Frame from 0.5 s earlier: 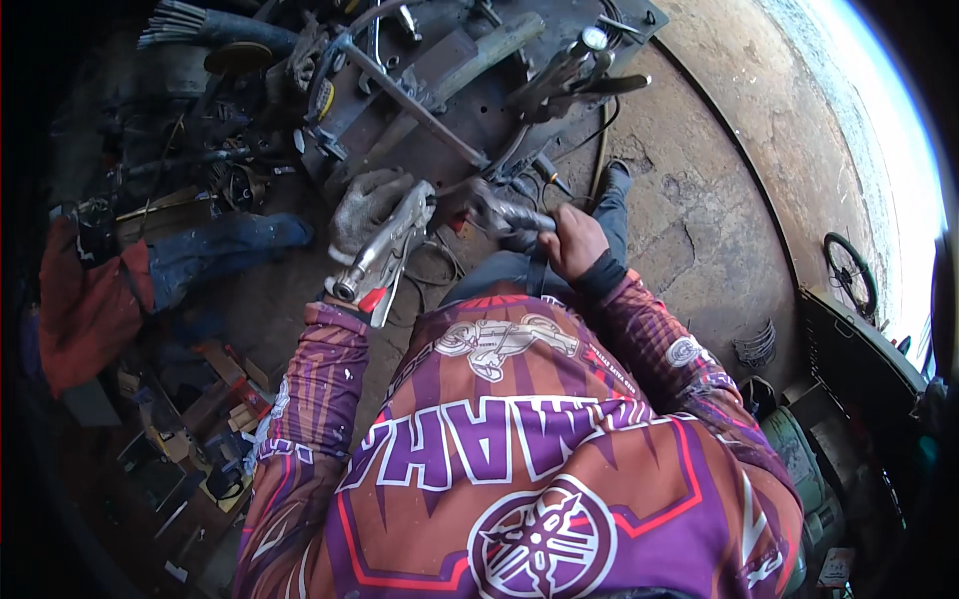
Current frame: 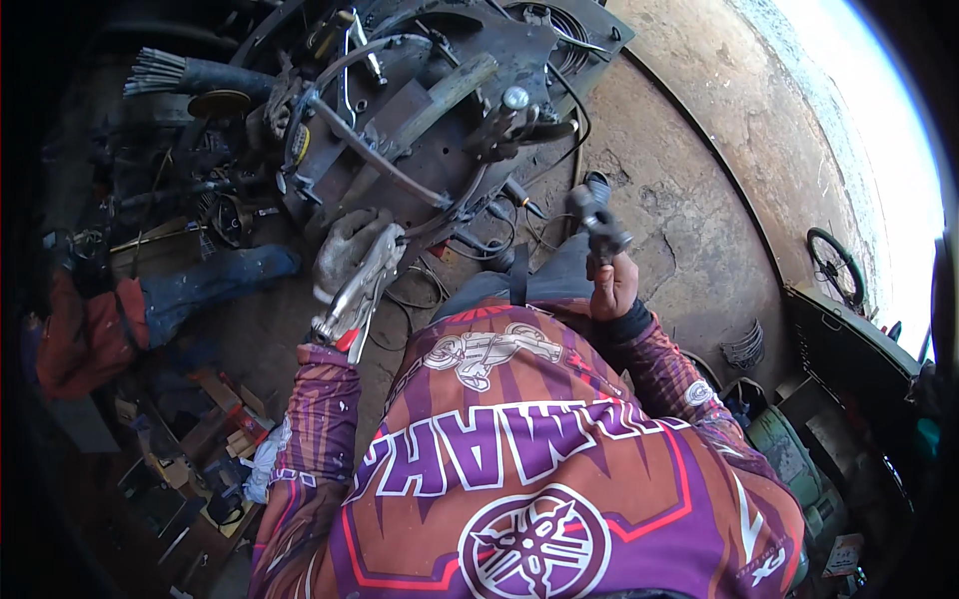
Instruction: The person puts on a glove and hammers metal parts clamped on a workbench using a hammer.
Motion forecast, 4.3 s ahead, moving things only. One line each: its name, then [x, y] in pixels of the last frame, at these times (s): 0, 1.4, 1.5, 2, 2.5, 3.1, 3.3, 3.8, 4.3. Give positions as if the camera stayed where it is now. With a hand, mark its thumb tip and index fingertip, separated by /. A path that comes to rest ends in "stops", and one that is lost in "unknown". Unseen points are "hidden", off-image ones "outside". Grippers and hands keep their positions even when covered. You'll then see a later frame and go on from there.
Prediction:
metal-handled ball-peen hammer: [601, 237] [583, 155] [603, 166] [540, 161] [570, 68] [541, 59] [515, 37] outside [580, 41]
left hand: [379, 247]/[378, 215] [385, 258]/[375, 239] [387, 258]/[377, 238] [392, 257]/[384, 226] [395, 254]/[385, 220] [330, 310]/[324, 293] [345, 315]/[332, 298] [322, 315]/[317, 306] [424, 392]/[408, 389]
right hand: [598, 264]/[585, 257] [596, 206]/[569, 232] [592, 210]/[566, 232] [582, 211]/[569, 235] [596, 130]/[593, 136] [595, 92]/[597, 111] [567, 68]/[572, 78] [550, 14]/[554, 10] [595, 61]/[603, 60]

